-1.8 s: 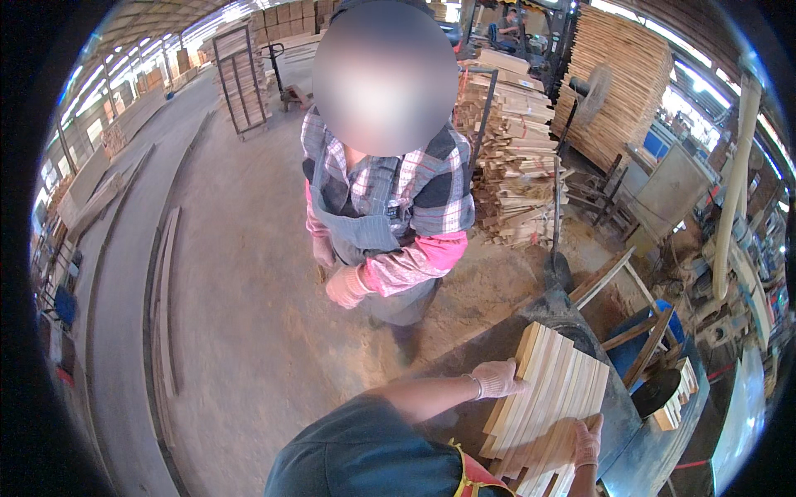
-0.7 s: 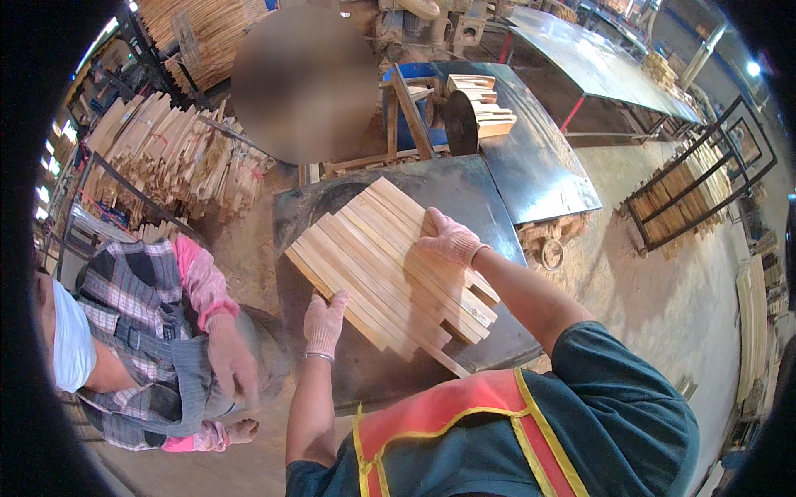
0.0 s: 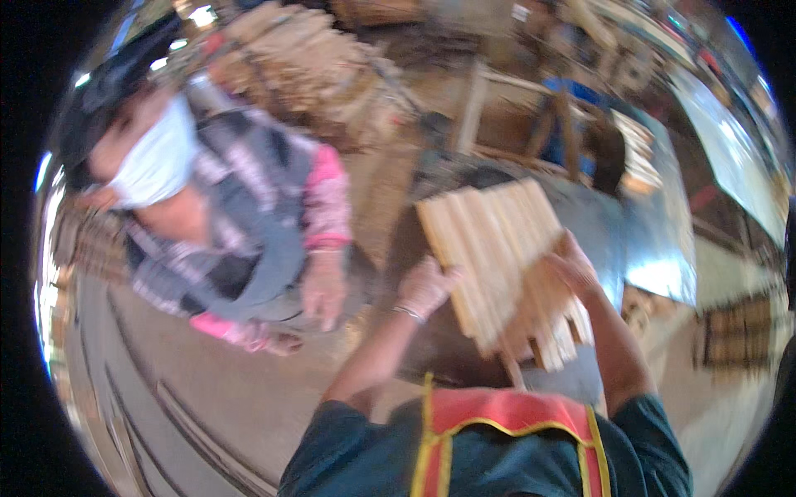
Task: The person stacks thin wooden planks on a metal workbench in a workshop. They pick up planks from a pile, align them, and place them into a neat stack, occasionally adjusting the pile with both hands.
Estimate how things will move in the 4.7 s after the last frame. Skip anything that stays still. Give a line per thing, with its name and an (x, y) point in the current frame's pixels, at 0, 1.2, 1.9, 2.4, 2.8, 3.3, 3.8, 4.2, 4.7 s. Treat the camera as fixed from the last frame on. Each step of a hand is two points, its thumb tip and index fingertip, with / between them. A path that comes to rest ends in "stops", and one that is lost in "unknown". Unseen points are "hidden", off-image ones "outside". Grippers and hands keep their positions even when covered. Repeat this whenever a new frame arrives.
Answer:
bunch of thin wooden planks: (500, 267) (517, 270) (523, 266) (519, 266) (517, 247) (521, 228) (505, 258) stops
short thick yellowish wooden block: (445, 267) (458, 259) (613, 265) (610, 258) stops
left hand: (461, 271)/(435, 268) (440, 260)/(446, 245) (467, 277)/(442, 263) (489, 260)/(449, 254) (502, 236)/(461, 225) (478, 235)/(463, 197) (431, 275)/(426, 254) (470, 276)/(453, 246) (454, 297)/(439, 266)
right hand: (545, 257)/(559, 230) (554, 256)/(577, 222) (603, 264)/(610, 242) (559, 249)/(548, 235) (567, 224)/(573, 228) (580, 232)/(585, 210) (568, 288)/(568, 267) (533, 223)/(535, 197) (527, 236)/(524, 213)

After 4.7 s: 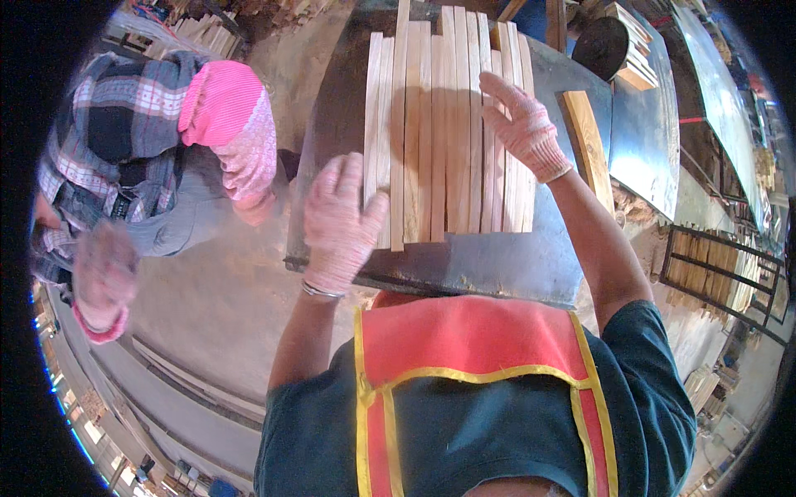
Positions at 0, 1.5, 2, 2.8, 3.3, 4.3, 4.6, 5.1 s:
bunch of thin wooden planks: (448, 130) (448, 130) (448, 130) (459, 151) (471, 142) (456, 145) stops
short thick yellowish wooden block: (588, 149) (588, 149) (588, 149) (588, 149) (588, 149) (598, 156) (591, 152) (558, 167)
long pale wooden plank: hidden (466, 113) (408, 117) (412, 147) (413, 146) (433, 126) (395, 145) (395, 145)
pale wooden plank: hidden hidden hidden hidden (463, 123) (425, 129) (389, 153) (389, 153)
left hand: (378, 197)/(354, 157) (504, 173)/(457, 122) (384, 178)/(361, 157) (416, 158)/(369, 130) (490, 211)/(483, 156) (430, 178)/(421, 129) (449, 193)/(447, 140) (558, 221)/(539, 180)
right hand: (484, 109)/(481, 79) (479, 252)/(490, 162) (581, 153)/(608, 116) (501, 215)/(525, 169) (493, 38)/(504, 17) (562, 197)/(583, 166) (587, 203)/(604, 179) (547, 255)/(548, 213)

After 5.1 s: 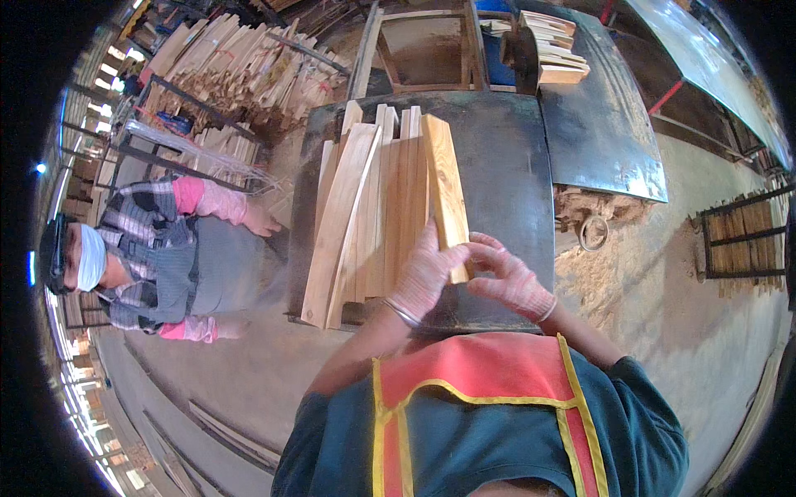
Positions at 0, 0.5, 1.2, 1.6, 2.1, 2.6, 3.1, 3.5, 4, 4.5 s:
bunch of thin wooden planks: (392, 205) (392, 205) (392, 205) (392, 205) (392, 205) (384, 222) (386, 225) (392, 220) (391, 208) (389, 212)
short thick yellowish wooden block: (448, 196) (407, 199) (421, 203) (325, 236) (325, 227) (338, 245) stops
left hand: (466, 247)/(451, 216) (378, 235)/(412, 221) (405, 276)/(383, 240) (321, 289)/(306, 260) (317, 283)/(292, 248) (334, 290)/(304, 251) (303, 266)/(303, 253) (317, 265)/(320, 252) stops
right hand: (469, 284)/(465, 243) (467, 264)/(461, 238) (426, 234)/(416, 210) (417, 281)/(425, 253) (410, 290)/(415, 260) (401, 285)/(412, 252) (408, 290)/(415, 258) (416, 286)/(421, 259) stops

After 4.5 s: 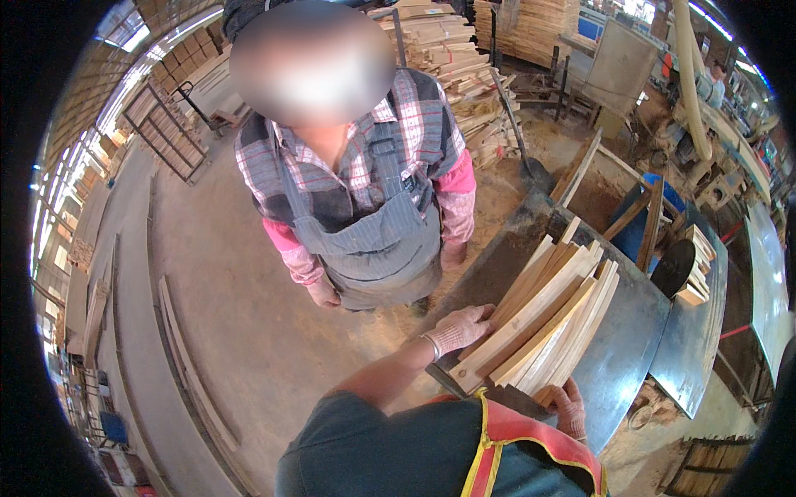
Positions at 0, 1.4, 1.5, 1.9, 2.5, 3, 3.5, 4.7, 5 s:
flat tan wooden plank: hidden (588, 336) (588, 334) (588, 343) (593, 335) (610, 390) (653, 389) (676, 351) (674, 343)
left hand: (494, 324)/(491, 308) (494, 318)/(495, 305) (494, 318)/(496, 307) (494, 317)/(495, 306) (495, 315)/(496, 305) (472, 303)/(475, 297) (480, 309)/(484, 305) (570, 410)/(571, 387) (563, 411)/(567, 386)
right hand: (556, 389)/(559, 373) (558, 388)/(557, 376) (558, 386)/(556, 374) (561, 392)/(556, 382) (562, 391)/(561, 379) (594, 424)/(602, 394) (640, 423)/(645, 409) (679, 377)/(673, 372) (675, 373)/(671, 363)

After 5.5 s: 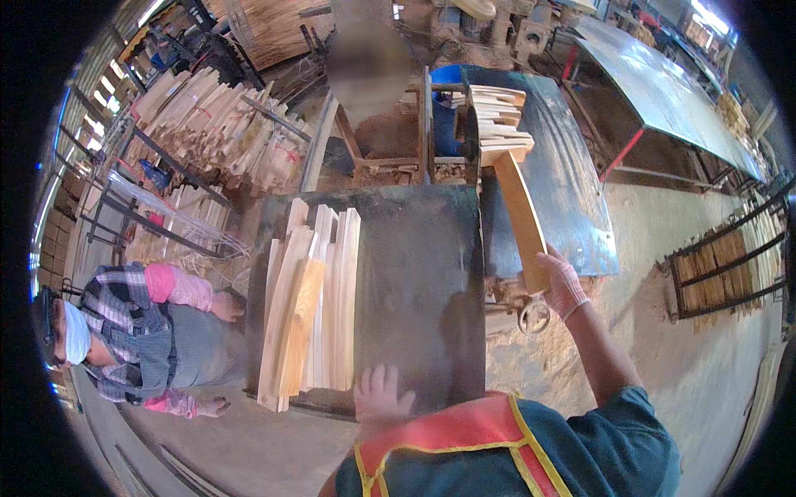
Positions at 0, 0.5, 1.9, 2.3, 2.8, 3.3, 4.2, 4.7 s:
flat tan wooden plank: (522, 224) (512, 124) (474, 190) (443, 300) (418, 317) (384, 319) (393, 311) (412, 310)
pile of short wood offcuts: (500, 123) (483, 71) (493, 83) stops
left hand: (409, 395)/(392, 370) (408, 402)/(397, 390) (418, 396)/(406, 374) (438, 387)/(419, 361) (431, 380)/(423, 359) (397, 364)/(384, 363) (410, 360)/(392, 364) (423, 362)/(410, 356)
right hand: (539, 256)/(533, 240) (526, 140)/(524, 142) (515, 236)/(502, 225) (466, 348)/(463, 318) (567, 347)/(561, 331) (641, 243)/(637, 237) (612, 224)/(604, 222) (569, 264)/(552, 249)

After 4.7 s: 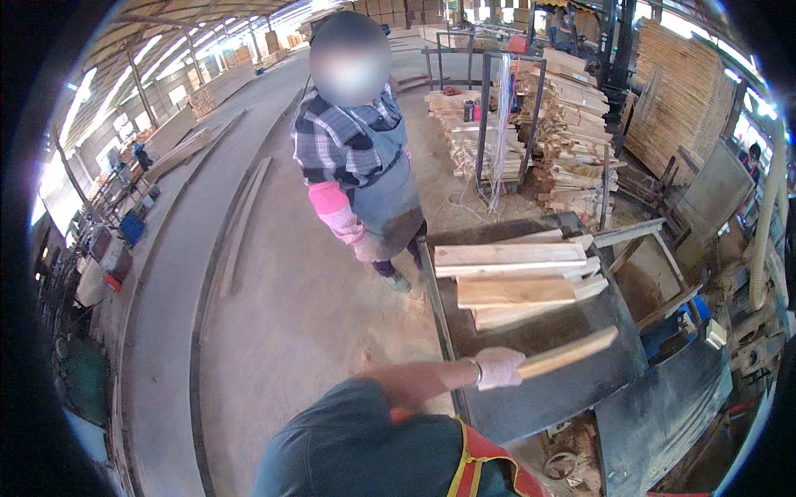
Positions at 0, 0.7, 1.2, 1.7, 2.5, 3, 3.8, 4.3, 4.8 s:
bunch of thin wooden planks: (529, 298) (529, 298) (529, 298) (540, 282) (549, 309) (548, 313) (547, 313) (552, 332) (535, 318)
flat tan wooden plank: (560, 355) (541, 384) (540, 353) (513, 332) hidden hidden hidden hidden (533, 356)
left hand: (517, 380)/(514, 369) (479, 361)/(502, 326) (490, 309)/(506, 281) (511, 258)/(514, 248) (520, 260)/(514, 263) (520, 261)/(517, 267) (519, 263)/(518, 264) (529, 284)/(529, 283) (520, 280)/(524, 277)
right hand: (630, 456)/(630, 442) (548, 378)/(538, 376) (549, 345)/(541, 347) (528, 312)/(533, 332) (538, 342)/(547, 348) (541, 352)/(548, 357) (543, 352)/(544, 358) (541, 344)/(539, 354) (524, 343)/(535, 366)

